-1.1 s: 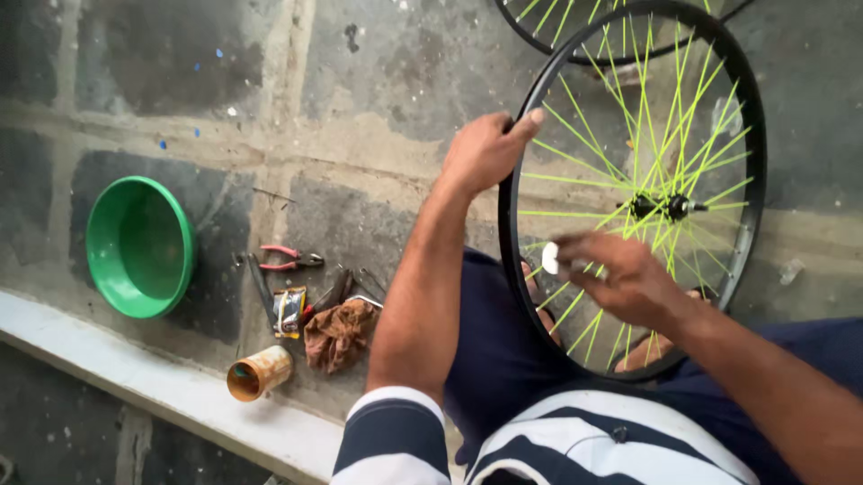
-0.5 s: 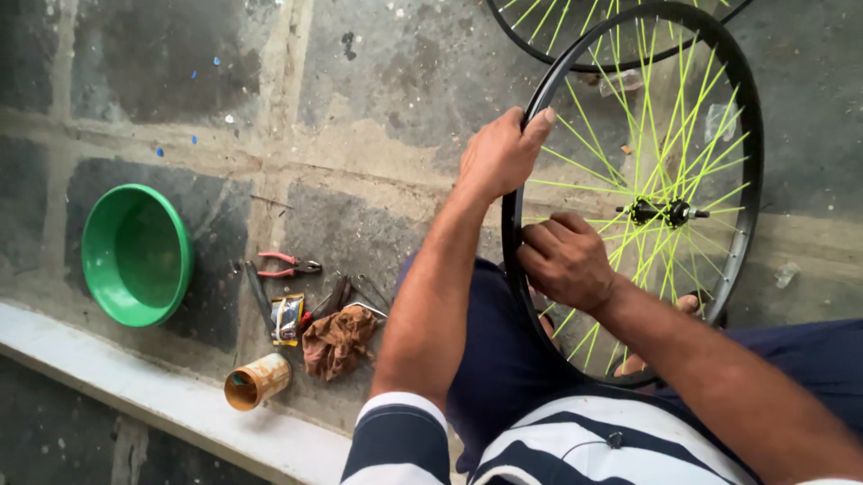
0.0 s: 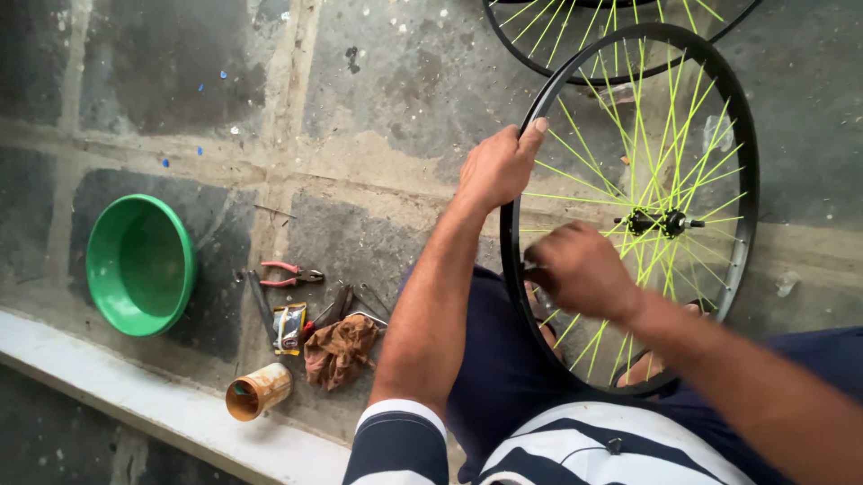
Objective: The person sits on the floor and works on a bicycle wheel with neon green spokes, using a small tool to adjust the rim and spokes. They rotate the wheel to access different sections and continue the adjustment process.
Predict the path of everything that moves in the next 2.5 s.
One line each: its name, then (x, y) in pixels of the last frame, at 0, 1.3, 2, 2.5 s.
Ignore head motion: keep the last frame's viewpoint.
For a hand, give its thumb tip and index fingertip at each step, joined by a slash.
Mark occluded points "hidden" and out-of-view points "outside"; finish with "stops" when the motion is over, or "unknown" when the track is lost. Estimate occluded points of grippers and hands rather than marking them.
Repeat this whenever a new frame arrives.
small metal spoke wrench: (529, 267) (533, 273) (537, 270) (538, 300)
left hand: (542, 123)/(523, 157) (551, 124)/(530, 151) (548, 124)/(529, 151) (556, 128)/(535, 130)
right hand: (524, 277)/(525, 258) (535, 282)/(513, 261) (529, 294)/(517, 270) (542, 304)/(533, 289)

